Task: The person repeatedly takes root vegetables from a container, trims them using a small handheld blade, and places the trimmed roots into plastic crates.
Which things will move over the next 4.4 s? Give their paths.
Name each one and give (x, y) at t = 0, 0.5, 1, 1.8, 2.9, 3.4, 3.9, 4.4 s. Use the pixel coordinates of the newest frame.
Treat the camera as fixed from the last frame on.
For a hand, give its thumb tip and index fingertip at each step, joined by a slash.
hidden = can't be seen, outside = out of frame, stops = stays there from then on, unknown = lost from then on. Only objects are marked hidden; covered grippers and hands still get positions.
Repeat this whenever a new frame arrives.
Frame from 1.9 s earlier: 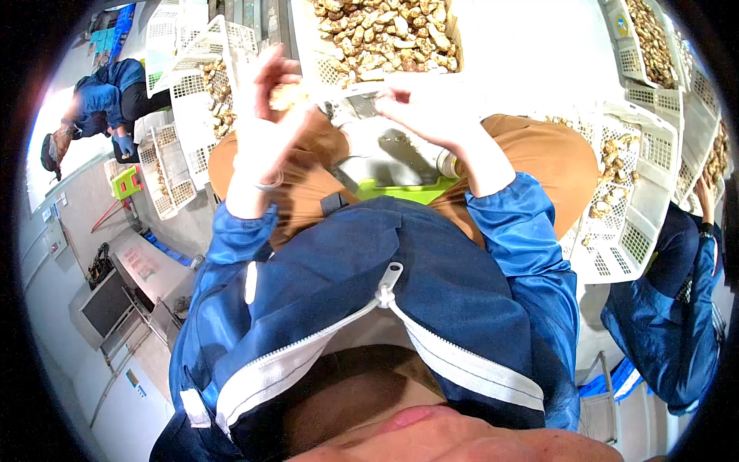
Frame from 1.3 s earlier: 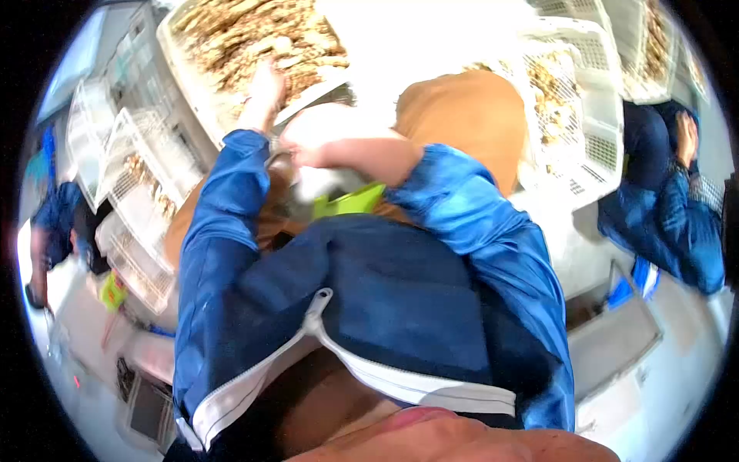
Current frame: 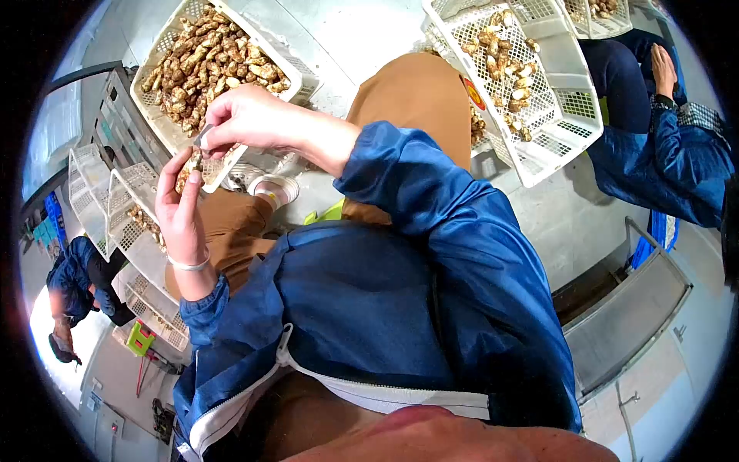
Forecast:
small metal blade: (202, 135) (194, 153) (201, 140) (194, 156) (196, 169) (246, 178) (237, 158) (201, 166)
tan root vegetable: (188, 171) (187, 178) (197, 174) (196, 178) (203, 197) hidden hidden hidden
tan root vegetable: hidden hidden hidden hidden hidden hidden (234, 100) (189, 165)
left hand: (192, 173)/(187, 150) (188, 176)/(186, 157) (184, 174)/(194, 153) (185, 173)/(195, 156) (192, 182)/(204, 167) (145, 225)/(153, 200) (238, 105)/(233, 97) (181, 169)/(186, 149)
right hand: (205, 147)/(214, 146) (201, 164)/(206, 155) (206, 153)/(209, 151) (204, 159)/(205, 155) (202, 174)/(207, 172) (253, 175)/(259, 167) (242, 151)/(253, 145) (208, 169)/(213, 166)

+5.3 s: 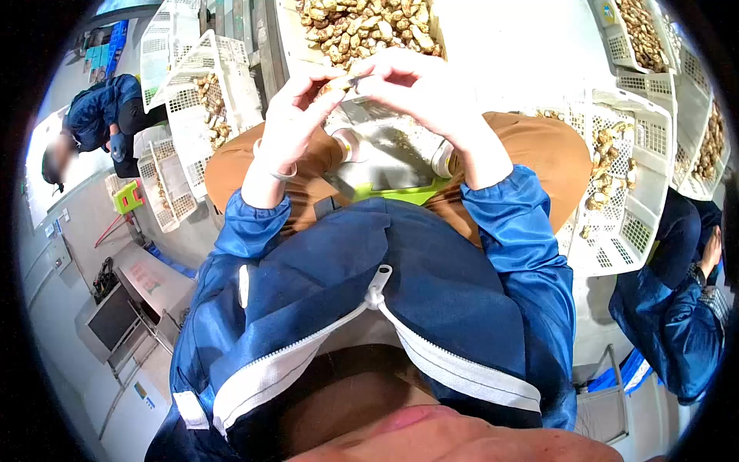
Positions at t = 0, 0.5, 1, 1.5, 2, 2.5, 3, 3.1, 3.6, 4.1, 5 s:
small metal blade: (356, 81) (368, 81) (364, 82) (362, 90) (361, 102) (378, 132) (372, 112) (370, 107) (362, 80) stops
tan root vegetable: (336, 85) (344, 95) (329, 111) (331, 114) (312, 135) hidden hidden hidden hidden hidden hidden
tan root vegetable: hidden hidden hidden hidden hidden hidden (366, 44) (364, 66) (341, 91) stops
left hand: (339, 96)/(342, 77) (335, 108)/(335, 90) (328, 86)/(343, 80) (329, 92)/(344, 86) (301, 111)/(317, 107) (336, 50)/(340, 42) (380, 49)/(375, 50) (364, 50)/(372, 51) (347, 97)/(357, 81) (353, 100)/(346, 67) (340, 97)/(338, 62)
right hand: (368, 88)/(367, 85) (372, 91)/(370, 89) (368, 85)/(368, 91) (364, 96)/(362, 93) (366, 112)/(375, 115) (387, 133)/(393, 129) (395, 97)/(402, 99) (395, 79)/(402, 79) (370, 91)/(374, 88) (370, 87)/(366, 80) (360, 87)/(355, 83)

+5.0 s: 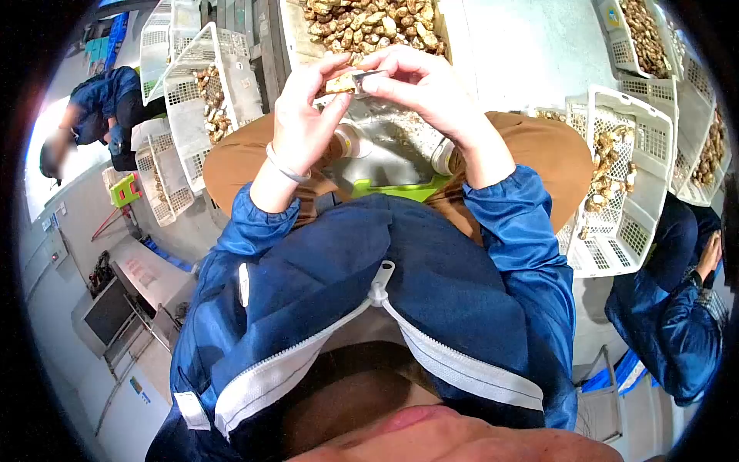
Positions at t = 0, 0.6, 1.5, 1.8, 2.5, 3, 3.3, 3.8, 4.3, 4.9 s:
small metal blade: (366, 77) (384, 117) (362, 78) (364, 78) (365, 76) (377, 67) (374, 68) (365, 81) (361, 86) (378, 114)
tan root vegetable: hidden hidden (346, 79) (338, 93) (345, 86) (345, 106) (341, 104) (339, 110) (328, 121) hidden
left hand: (344, 92)/(344, 56) (236, 93)/(217, 75) (356, 87)/(361, 77) (352, 102)/(356, 80) (346, 96)/(355, 70) (350, 89)/(360, 84) (342, 86)/(358, 83) (340, 85)/(354, 80) (328, 92)/(353, 95) (283, 59)/(297, 56)
right hand: (366, 83)/(361, 78) (392, 116)/(404, 114) (370, 82)/(373, 77) (370, 88)/(374, 87) (369, 84)/(368, 82) (375, 79)/(374, 79) (374, 81)/(373, 80) (370, 90)/(375, 91) (368, 93)/(371, 96) (380, 117)/(393, 117)

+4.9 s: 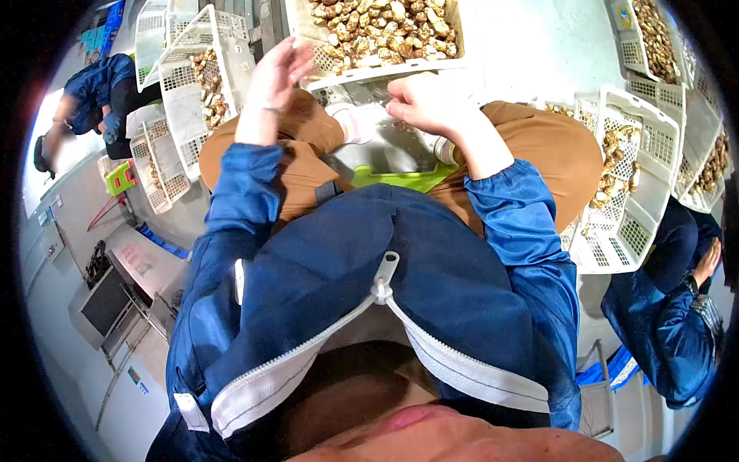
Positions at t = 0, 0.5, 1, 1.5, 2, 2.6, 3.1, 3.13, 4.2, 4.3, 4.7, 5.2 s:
small metal blade: (388, 102) (407, 53) (374, 65) (375, 69) (390, 57) (369, 76) (371, 70) (370, 71) (372, 73) (368, 82) (365, 88) (386, 116)
tan root vegetable: hidden (362, 46) (346, 77) (350, 76) (355, 78) (345, 80) (346, 80) (348, 81) (349, 90) (348, 89) (343, 94) hidden
left hand: (287, 41)/(301, 38) (372, 59)/(368, 45) (357, 83)/(363, 67) (362, 85)/(369, 59) (353, 91)/(361, 61) (356, 92)/(354, 50) (346, 93)/(356, 55) (347, 93)/(358, 56) (357, 102)/(360, 67) (358, 101)/(359, 69) (354, 103)/(360, 71) (213, 93)/(202, 82)
right hand: (391, 105)/(404, 106) (406, 61)/(419, 64) (381, 78)/(384, 75) (381, 74)/(381, 72) (390, 70)/(387, 70) (379, 83)/(377, 78) (380, 77)/(384, 80) (380, 77)/(384, 80) (377, 82)/(379, 81) (376, 90)/(376, 83) (371, 92)/(374, 88) (394, 114)/(406, 113)

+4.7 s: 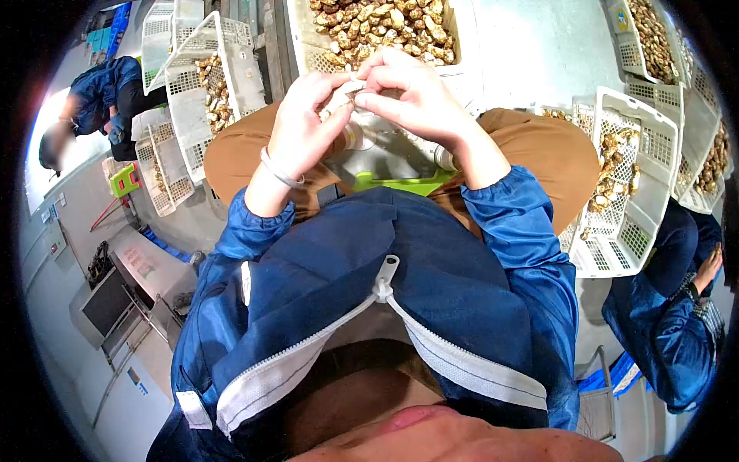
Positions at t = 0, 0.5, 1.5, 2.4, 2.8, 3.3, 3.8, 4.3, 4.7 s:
small metal blade: (359, 92) (382, 121) (377, 60) (380, 58) (381, 76) (393, 97) (392, 87) (373, 70) (379, 62)
tan root vegetable: hidden hidden (368, 55) (353, 70) (243, 82) hidden hidden hidden hidden
tan root vegetable: hidden hidden hidden hidden hidden hidden (368, 57) (347, 68) (346, 77)
left hand: (350, 107)/(355, 77) (217, 98)/(207, 86) (348, 52)/(362, 43) (351, 81)/(342, 57) (252, 84)/(241, 75) (371, 59)/(366, 49) (377, 64)/(370, 56) (359, 77)/(359, 59) (362, 89)/(363, 57)
right hand: (365, 96)/(368, 92) (389, 118)/(402, 118) (383, 69)/(389, 67) (384, 64)/(379, 64) (380, 85)/(389, 92) (393, 102)/(407, 103) (392, 93)/(404, 93) (383, 75)/(385, 68) (384, 71)/(388, 77)

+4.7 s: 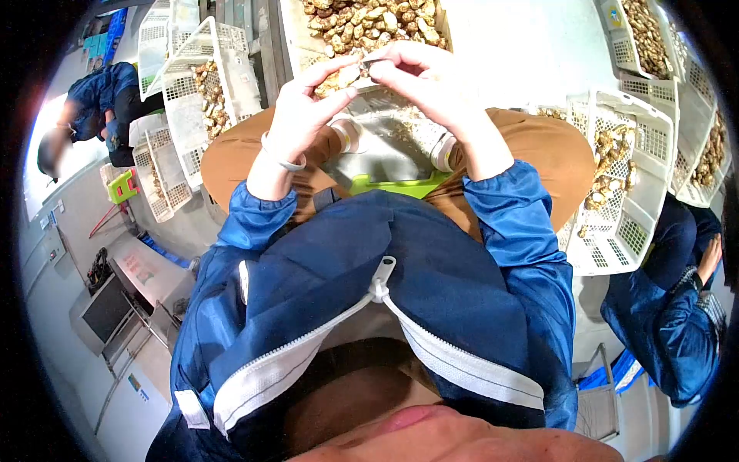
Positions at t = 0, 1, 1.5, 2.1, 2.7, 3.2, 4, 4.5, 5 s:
small metal blade: (372, 65) (365, 71) (373, 62) (377, 116) (376, 96) (354, 85) (367, 71) (356, 81) (366, 73)
tan root vegetable: hidden hidden hidden hidden hidden (346, 72) (338, 85) (339, 89) (335, 91)
left hand: (355, 91)/(356, 59) (352, 91)/(357, 53) (346, 95)/(341, 44) (225, 97)/(212, 83) (361, 65)/(354, 51) (344, 82)/(353, 57) (345, 100)/(351, 65) (343, 101)/(353, 66) (344, 108)/(347, 76)
right hand: (377, 73)/(381, 79) (371, 78)/(364, 69) (370, 75)/(365, 71) (382, 119)/(397, 118) (390, 100)/(393, 102) (364, 85)/(371, 81) (367, 84)/(368, 81) (366, 88)/(359, 83) (368, 82)/(367, 86)

